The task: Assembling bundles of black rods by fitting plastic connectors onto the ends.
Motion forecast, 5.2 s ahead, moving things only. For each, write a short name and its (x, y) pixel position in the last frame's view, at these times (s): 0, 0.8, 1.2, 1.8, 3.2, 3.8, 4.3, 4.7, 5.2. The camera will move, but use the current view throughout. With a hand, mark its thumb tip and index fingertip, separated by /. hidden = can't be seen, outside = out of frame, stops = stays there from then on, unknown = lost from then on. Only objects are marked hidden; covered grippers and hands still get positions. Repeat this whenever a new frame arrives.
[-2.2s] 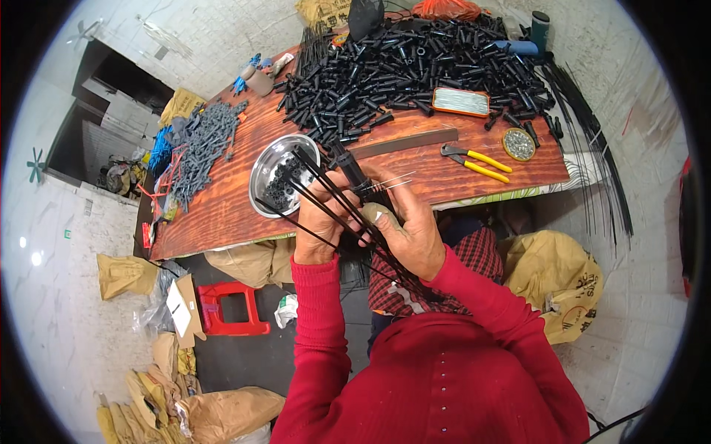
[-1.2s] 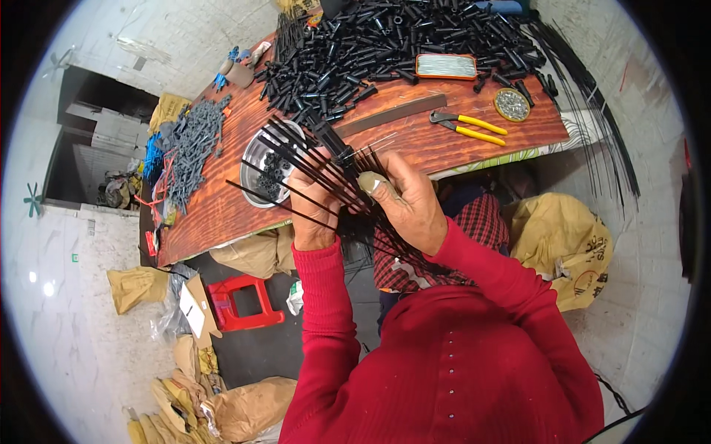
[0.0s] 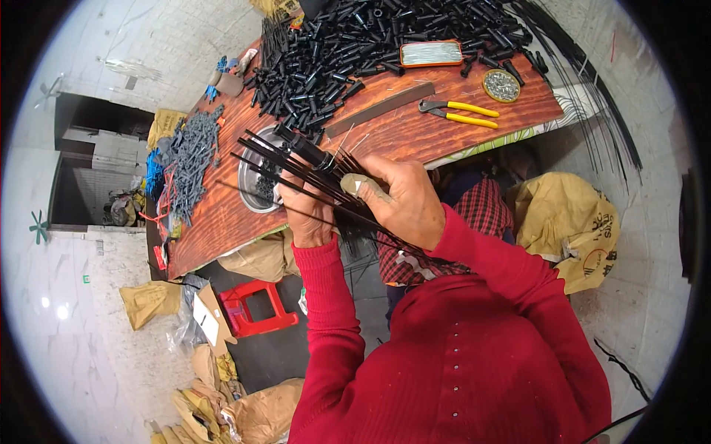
bundle of black rods with plastic hub: (337, 198) (343, 203) (345, 192) (343, 190) (346, 192) (350, 177) (346, 180) stops
left hand: (311, 174)/(299, 154) (290, 168)/(305, 158) (302, 167)/(315, 153) (327, 165)/(313, 153) (317, 147)/(329, 159) (306, 154)/(307, 132) (328, 173)/(315, 145) (333, 158)/(322, 140) (338, 155)/(331, 142)
right hand: (359, 183)/(356, 170) (354, 186)/(351, 185) (354, 184)/(353, 178) (358, 178)/(349, 175) (360, 181)/(346, 191) (362, 165)/(358, 160) (359, 168)/(354, 160) (356, 168)/(353, 161) (356, 169)/(359, 169)

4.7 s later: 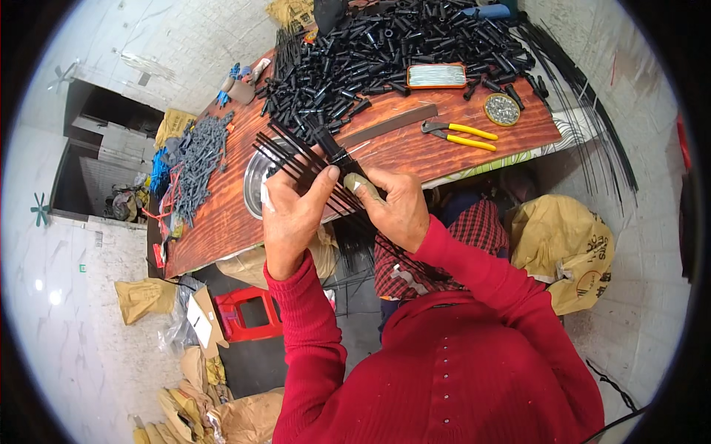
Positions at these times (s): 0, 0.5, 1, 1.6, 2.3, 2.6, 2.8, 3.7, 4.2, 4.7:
right hand: (356, 183)/(354, 176) (356, 184)/(360, 184) (355, 183)/(356, 181) (364, 180)/(363, 181) (372, 183)/(375, 176) (376, 181)/(380, 177) (377, 182)/(380, 176) (374, 182)/(379, 180) (369, 192)/(379, 188) (368, 192)/(376, 189)

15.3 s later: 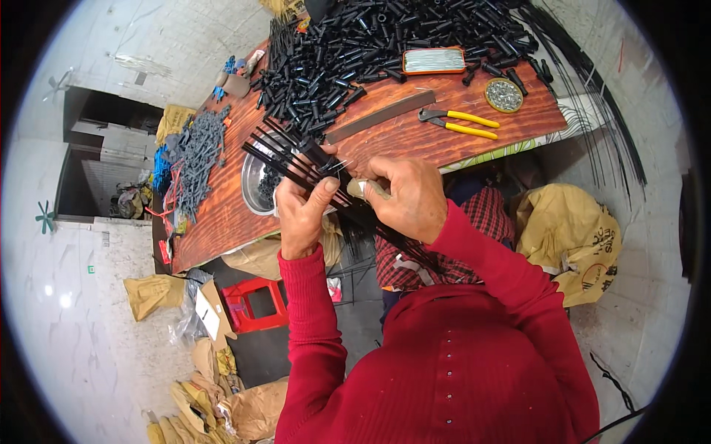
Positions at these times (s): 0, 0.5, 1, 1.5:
bundle of black rods with plastic hub: (341, 200) (348, 214) (352, 208) (347, 199)
left hand: (336, 179)/(325, 151) (352, 185)/(332, 155) (349, 179)/(335, 155) (348, 170)/(334, 143)
right hand: (366, 188)/(373, 180) (367, 193)/(374, 187) (367, 193)/(374, 187) (370, 183)/(364, 153)

